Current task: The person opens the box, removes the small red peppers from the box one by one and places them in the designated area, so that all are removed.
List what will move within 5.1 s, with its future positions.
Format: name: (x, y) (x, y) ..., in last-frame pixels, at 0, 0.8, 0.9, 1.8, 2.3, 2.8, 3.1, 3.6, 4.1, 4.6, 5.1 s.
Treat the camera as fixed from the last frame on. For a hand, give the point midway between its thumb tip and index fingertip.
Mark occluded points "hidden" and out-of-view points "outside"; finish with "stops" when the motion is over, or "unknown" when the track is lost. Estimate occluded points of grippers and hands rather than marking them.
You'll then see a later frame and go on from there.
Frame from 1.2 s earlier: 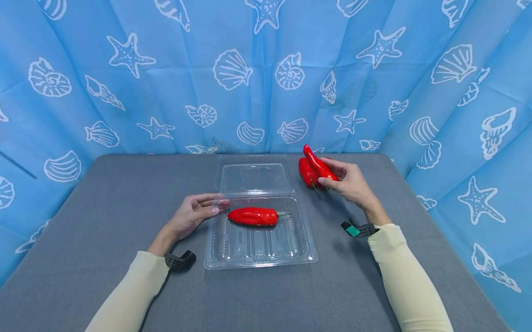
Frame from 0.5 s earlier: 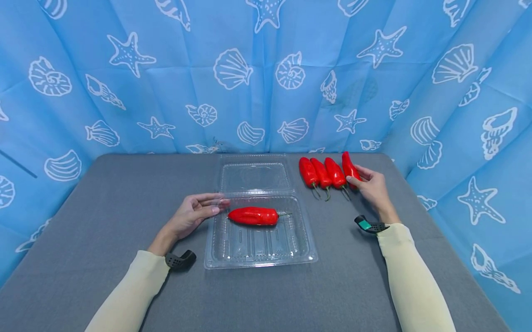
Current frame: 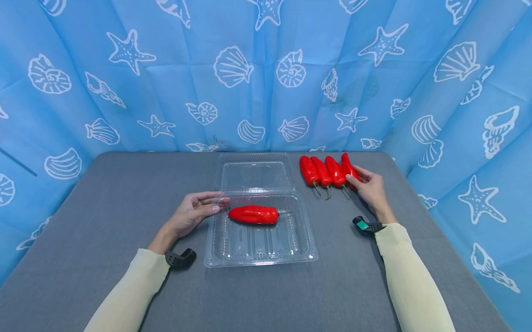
red pepper: (254, 215) (254, 215) (254, 215) (254, 215) (254, 215) (254, 215) (254, 215) (254, 215) (254, 215) (253, 216) (250, 228)
right hand: (357, 170) (358, 170) (357, 170) (359, 169) (362, 165) (357, 156) (340, 155) (290, 180) (260, 213) (260, 223) (257, 230)

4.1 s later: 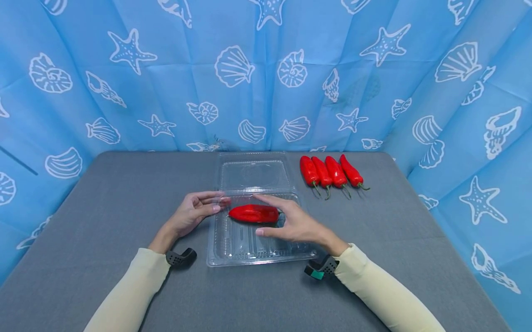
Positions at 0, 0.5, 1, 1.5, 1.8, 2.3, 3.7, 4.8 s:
red pepper: (254, 214) (254, 216) (250, 228) (255, 231) (255, 224) (266, 199) (374, 161) (360, 172)
right hand: (261, 213) (261, 223) (258, 230) (261, 233) (262, 225) (274, 202) (381, 161) (371, 167)

